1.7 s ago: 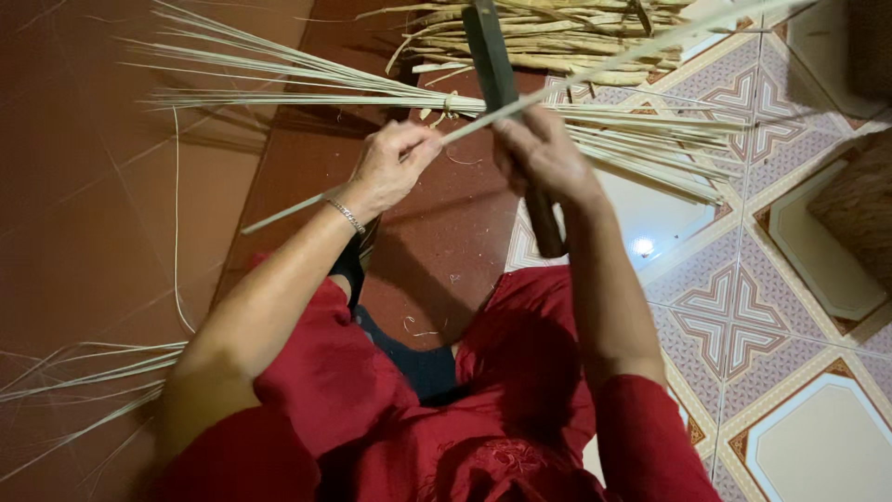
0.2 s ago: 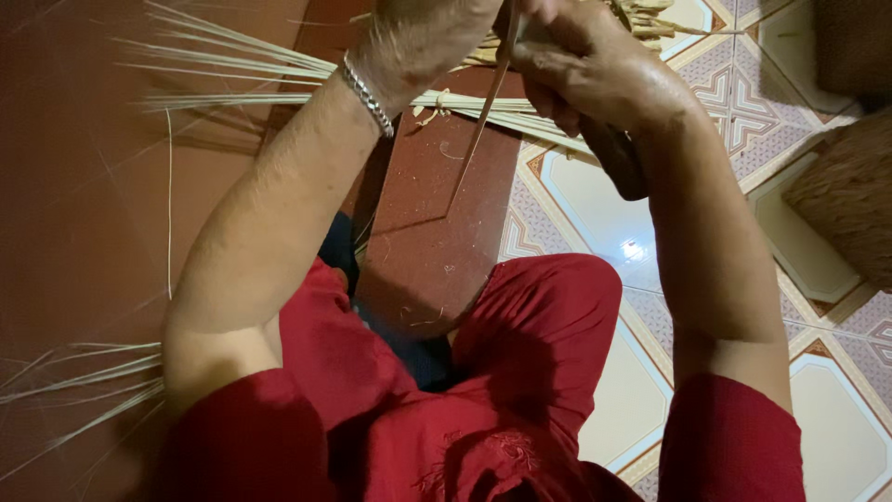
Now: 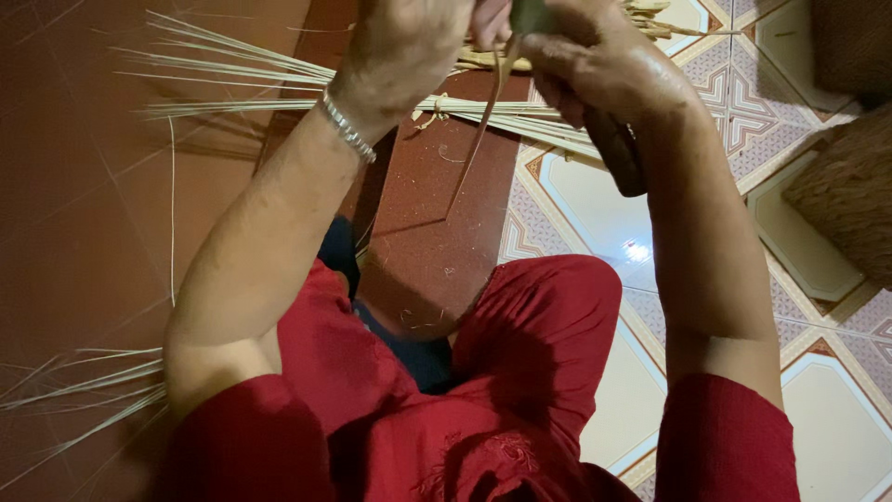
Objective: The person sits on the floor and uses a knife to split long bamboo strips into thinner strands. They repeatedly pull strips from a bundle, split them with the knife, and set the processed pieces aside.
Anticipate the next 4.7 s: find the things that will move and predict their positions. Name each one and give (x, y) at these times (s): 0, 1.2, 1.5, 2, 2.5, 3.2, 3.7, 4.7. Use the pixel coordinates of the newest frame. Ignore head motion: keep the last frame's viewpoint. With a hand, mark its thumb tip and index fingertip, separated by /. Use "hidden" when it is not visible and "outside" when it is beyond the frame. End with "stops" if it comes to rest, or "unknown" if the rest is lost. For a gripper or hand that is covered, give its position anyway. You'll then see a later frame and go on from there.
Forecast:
cleaver knife with wooden handle: (571, 77) (463, 180) (441, 166) (448, 181) (421, 137) (439, 95) (438, 106) (533, 109)
long pale bamboo strip: (502, 70) (458, 47) (439, 33) (438, 98) (443, 95) (277, 82) (426, 124) (421, 143)
long pale bamboo strip: hidden (341, 34) (353, 21) (331, 93) (264, 134) (211, 170) (282, 164) (410, 152)
right hand: (528, 37)/(523, 57) (443, 151)/(442, 152) (431, 159)/(430, 156) (434, 177)/(420, 173) (434, 158)/(421, 158) (455, 116)/(462, 107) (444, 135)/(462, 72) (529, 127)/(541, 117)

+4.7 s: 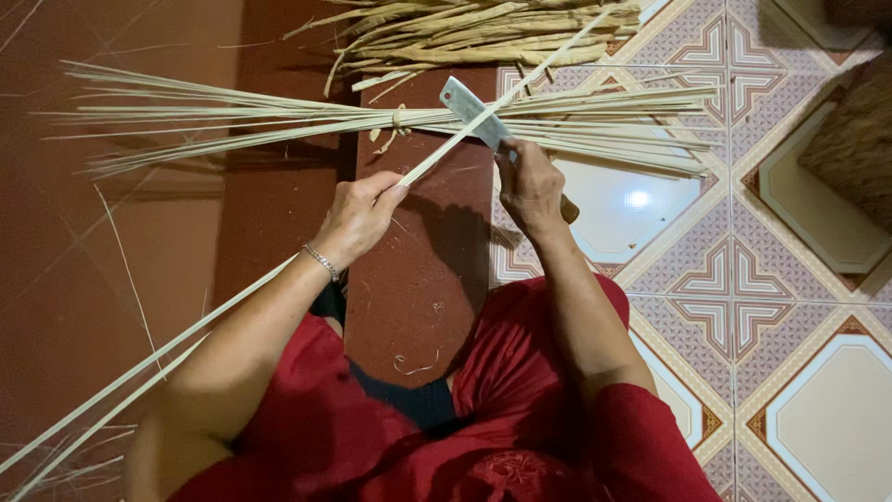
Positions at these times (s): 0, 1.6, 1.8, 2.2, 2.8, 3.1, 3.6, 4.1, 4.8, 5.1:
cleaver knife with wooden handle: (499, 137) (612, 144) (574, 143) (563, 146) (534, 189) (516, 180) (525, 173) (531, 185) (560, 167) (499, 182)
long pale bamboo strip: (376, 199) (351, 102) (324, 111) (279, 127) (215, 149) (184, 160) (379, 205) (380, 238) (367, 244) (378, 221)
long pale bamboo strip: (365, 212) (352, 108) (326, 117) (282, 133) (211, 159) (173, 173) (334, 226) (343, 211) (358, 176) (334, 178)
left hand: (402, 189)/(405, 184) (352, 101)/(360, 110) (174, 32)/(177, 32) outside outside (15, 249)/(41, 248) (144, 309)/(151, 308) (188, 299)/(195, 296) (155, 306)/(142, 315) (251, 220)/(239, 203)
right hand: (497, 156)/(508, 145) (626, 156)/(605, 117) (585, 139)/(567, 125) (569, 139)/(559, 143) (528, 161)/(526, 163) (502, 179)/(508, 165) (533, 157)/(524, 175) (524, 179)/(522, 186) (562, 155)/(547, 155) (501, 171)/(487, 163)

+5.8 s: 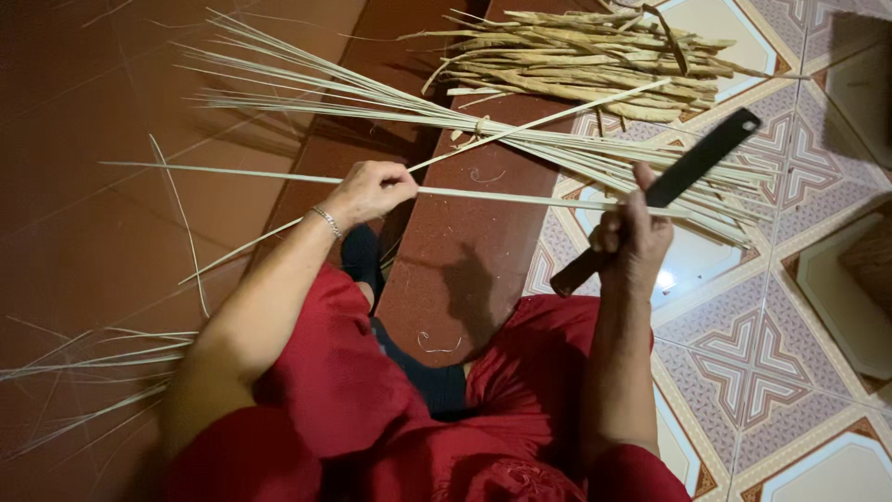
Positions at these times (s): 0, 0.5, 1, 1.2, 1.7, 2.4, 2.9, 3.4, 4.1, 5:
cleaver knife with wooden handle: (661, 195) (538, 196) (541, 239) (524, 245) (525, 249) stops
long pale bamboo strip: (411, 190) (358, 227) (347, 213) (343, 216) (341, 221) (342, 230) (340, 238) stops
left hand: (416, 191)/(414, 191) (487, 201)/(494, 203) (482, 211)/(485, 209) (482, 213)/(487, 209) (497, 226)/(494, 221) (500, 228)/(495, 226) (502, 230)/(498, 232) (504, 231)/(501, 232) (504, 234)/(501, 236) (499, 237)/(496, 240)
right hand: (635, 193)/(635, 169) (544, 204)/(526, 193) (559, 244)/(522, 204) (542, 247)/(513, 223) (549, 251)/(508, 227) (549, 254)/(510, 233) (548, 260)/(506, 235) stops

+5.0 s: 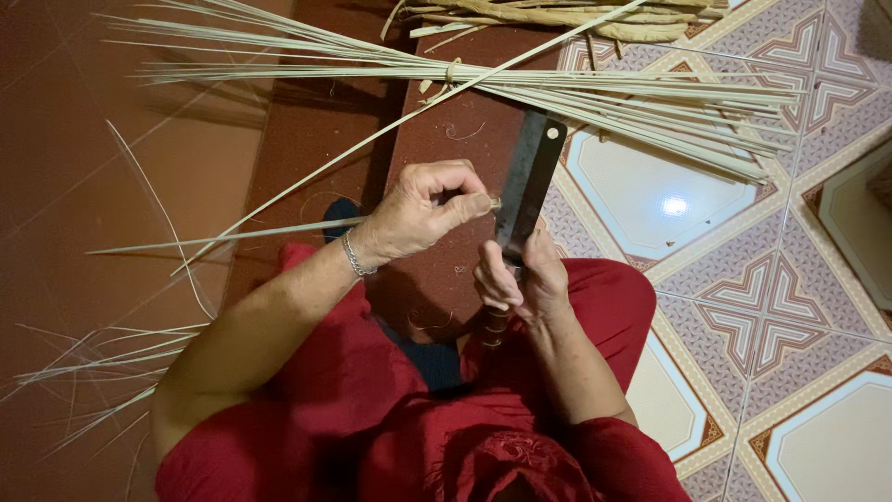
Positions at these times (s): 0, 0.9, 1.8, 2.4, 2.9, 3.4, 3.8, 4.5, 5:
cleaver knife with wooden handle: (517, 226) (511, 221) (513, 217) (533, 207) (525, 204) (506, 209) (536, 193) (524, 192) (541, 191)
long pale bamboo strip: (309, 226) (309, 201) (307, 220) (337, 218) (337, 229) (324, 235) (331, 184) (314, 170) (335, 181)
left hand: (488, 207)/(486, 209) (489, 204)/(478, 203) (487, 202)/(476, 207) (483, 195)/(463, 209) (503, 190)/(478, 189) (507, 185)/(481, 207) (458, 185)/(452, 204) (468, 168)/(459, 187) (461, 162)/(461, 146)
right hand: (542, 234)/(496, 204) (538, 220)/(494, 199) (537, 210)/(487, 197) (559, 200)/(509, 179) (540, 198)/(509, 187) (521, 198)/(500, 203) (551, 176)/(529, 183) (538, 180)/(509, 170) (561, 172)/(526, 154)

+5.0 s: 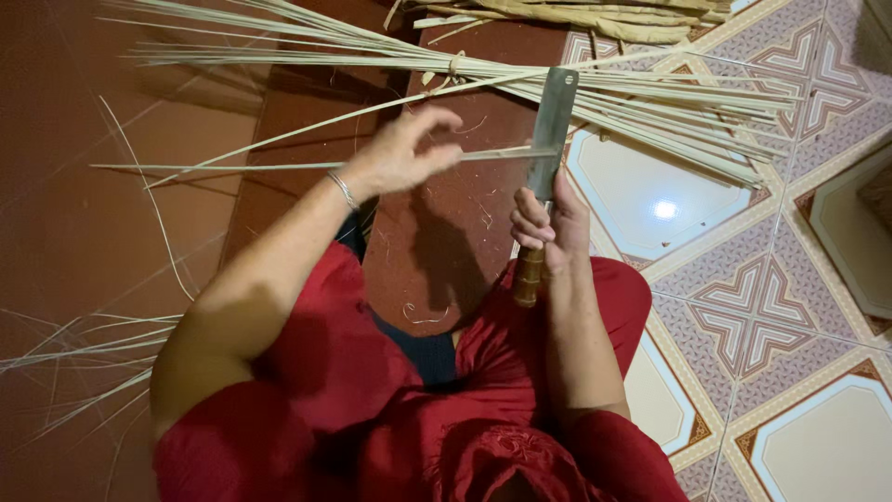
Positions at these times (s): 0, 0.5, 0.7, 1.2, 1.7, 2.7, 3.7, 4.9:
cleaver knife with wooden handle: (542, 184) (575, 190) (546, 199) (532, 212) (533, 229) (527, 254) (519, 240) (529, 230)
long pale bamboo strip: (334, 166) (324, 172) (302, 190) (306, 203) (317, 189) (323, 177) (322, 182) (313, 209)
left hand: (463, 152)/(464, 135) (460, 164)/(457, 163) (458, 168)/(455, 166) (479, 179)/(480, 167) (480, 210)/(485, 200) (471, 232)/(481, 224) (473, 227)/(482, 224) (482, 217)/(482, 209)
right hand: (563, 166)/(529, 146) (594, 186)/(551, 154) (566, 199)/(539, 163) (559, 207)/(508, 177) (558, 239)/(505, 195) (555, 264)/(504, 234) (547, 257)/(505, 230) (554, 236)/(502, 200)

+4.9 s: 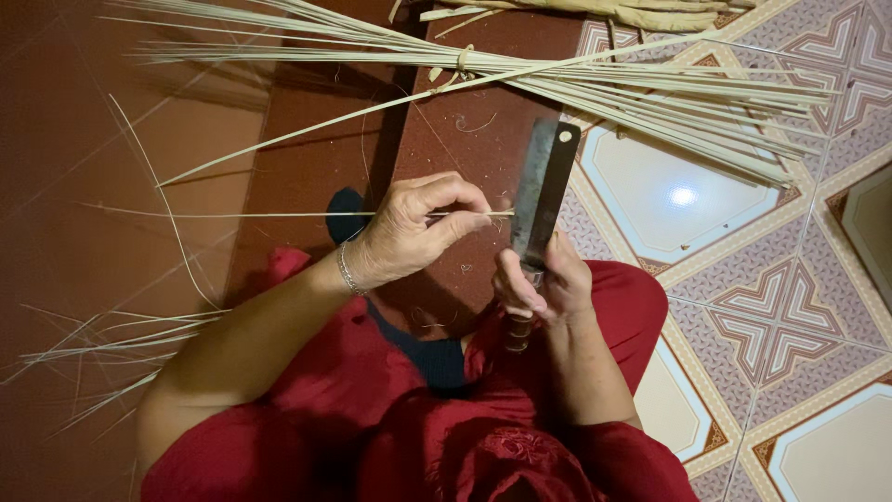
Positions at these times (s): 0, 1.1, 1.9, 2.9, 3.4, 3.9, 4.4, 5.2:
cleaver knife with wooden handle: (534, 234) (520, 227) (526, 237) (539, 227) (524, 222) (517, 225) (522, 222) (554, 215)
long pale bamboo strip: (314, 215) (315, 219) (314, 218) (329, 207) (336, 212) (354, 209) (376, 206) (445, 196)
left hand: (485, 222)/(486, 213) (479, 216)/(480, 213) (480, 216)/(481, 213) (449, 209)/(461, 205) (461, 212)/(473, 204) (458, 199)/(470, 188) (446, 209)/(450, 209) (421, 204)/(422, 200)
right hand: (560, 241)/(506, 204) (547, 230)/(501, 202) (554, 234)/(504, 197) (565, 229)/(512, 189) (553, 227)/(505, 188) (544, 227)/(493, 191) (552, 221)/(494, 180) (569, 215)/(509, 180)

